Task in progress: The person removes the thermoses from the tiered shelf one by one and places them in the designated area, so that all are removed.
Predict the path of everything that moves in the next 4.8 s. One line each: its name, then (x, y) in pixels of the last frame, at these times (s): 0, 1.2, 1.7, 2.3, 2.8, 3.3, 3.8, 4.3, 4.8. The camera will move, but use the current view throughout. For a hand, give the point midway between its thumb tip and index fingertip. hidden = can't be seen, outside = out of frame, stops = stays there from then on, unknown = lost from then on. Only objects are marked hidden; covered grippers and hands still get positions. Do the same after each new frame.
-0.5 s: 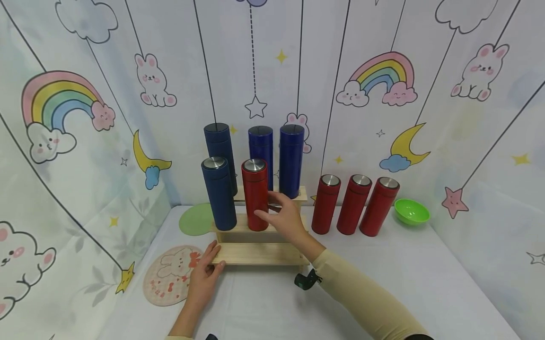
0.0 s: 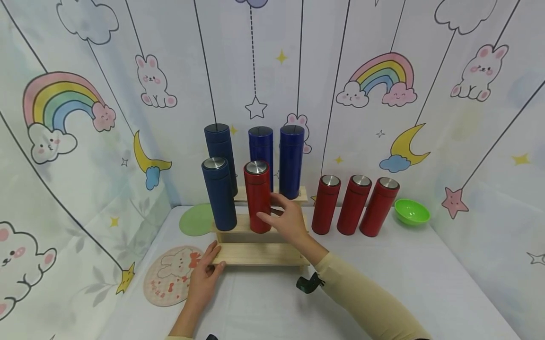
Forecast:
red thermos with steel top: (258, 196) (304, 197) (323, 198) (335, 207) (334, 217) (332, 223) stops
right hand: (263, 204) (308, 206) (326, 206) (339, 215) (338, 225) (336, 230) (334, 233) (335, 233) (343, 229)

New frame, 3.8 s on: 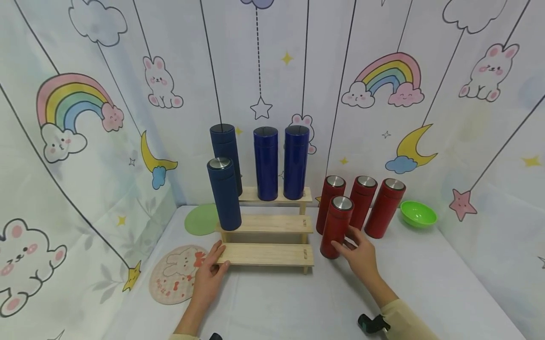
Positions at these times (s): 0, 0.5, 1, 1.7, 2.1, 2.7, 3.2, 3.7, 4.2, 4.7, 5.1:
matte navy thermos with steel top: (225, 194) (225, 194) (225, 194) (225, 194) (225, 194) (225, 194) (225, 194) (225, 194) (226, 194) (239, 201) (263, 210)
right hand: (339, 234) (339, 234) (348, 230) (320, 222) (286, 216) (252, 205) (237, 201) (229, 199) (230, 198) (243, 205) (267, 214)

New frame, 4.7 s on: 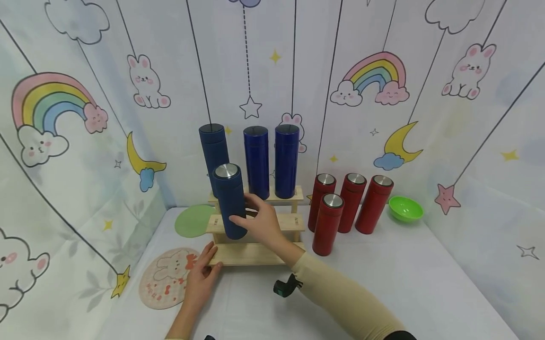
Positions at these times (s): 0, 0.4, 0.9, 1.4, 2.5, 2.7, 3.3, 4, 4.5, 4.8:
matte navy thermos with steel top: (231, 201) (256, 209) (284, 216) (313, 222) (360, 225) (363, 222) (359, 222) (360, 222) (358, 226) (358, 226)
right hand: (235, 206) (258, 214) (288, 222) (317, 230) (362, 231) (364, 228) (363, 227) (363, 227) (381, 200) (372, 180)

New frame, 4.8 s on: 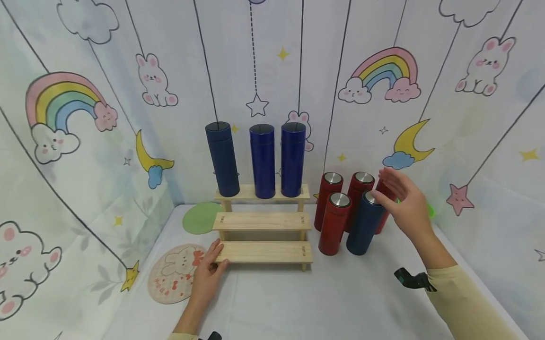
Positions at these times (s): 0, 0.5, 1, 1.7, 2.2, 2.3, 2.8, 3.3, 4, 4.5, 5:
glossy blue thermos: (292, 160) (292, 160) (292, 160) (292, 160) (294, 160) (295, 161) (303, 176) (319, 197) (364, 222) (391, 228) (405, 224)
right hand: (380, 180) (341, 158) (314, 151) (297, 152) (298, 154) (300, 154) (307, 171) (325, 191) (373, 217) (402, 223) (418, 220)

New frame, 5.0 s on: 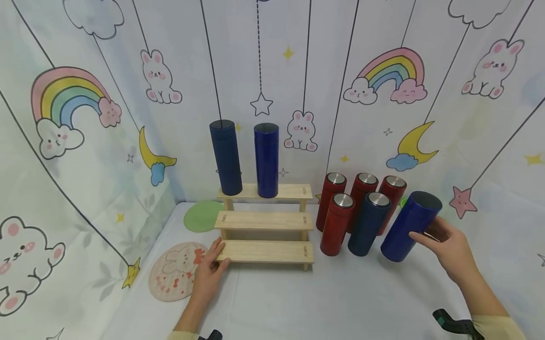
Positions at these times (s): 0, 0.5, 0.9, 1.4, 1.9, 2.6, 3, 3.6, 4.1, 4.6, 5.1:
right hand: (421, 223) (417, 220) (413, 222) (410, 223) (411, 222) (429, 197) (406, 183) (364, 167) (334, 162) (306, 158) (285, 154)

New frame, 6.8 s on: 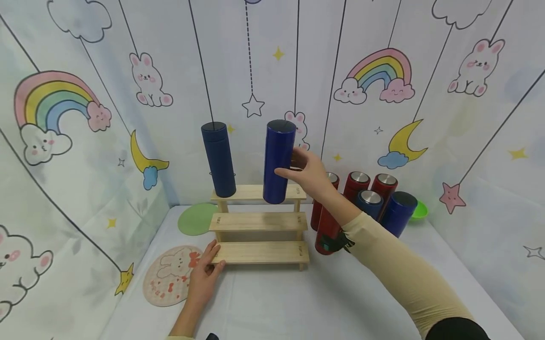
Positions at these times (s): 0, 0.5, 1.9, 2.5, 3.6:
glossy blue thermos: (278, 161) (296, 176) (336, 227) (340, 247) (340, 251)
right hand: (280, 159) (298, 174) (341, 226) (346, 246) (345, 250)

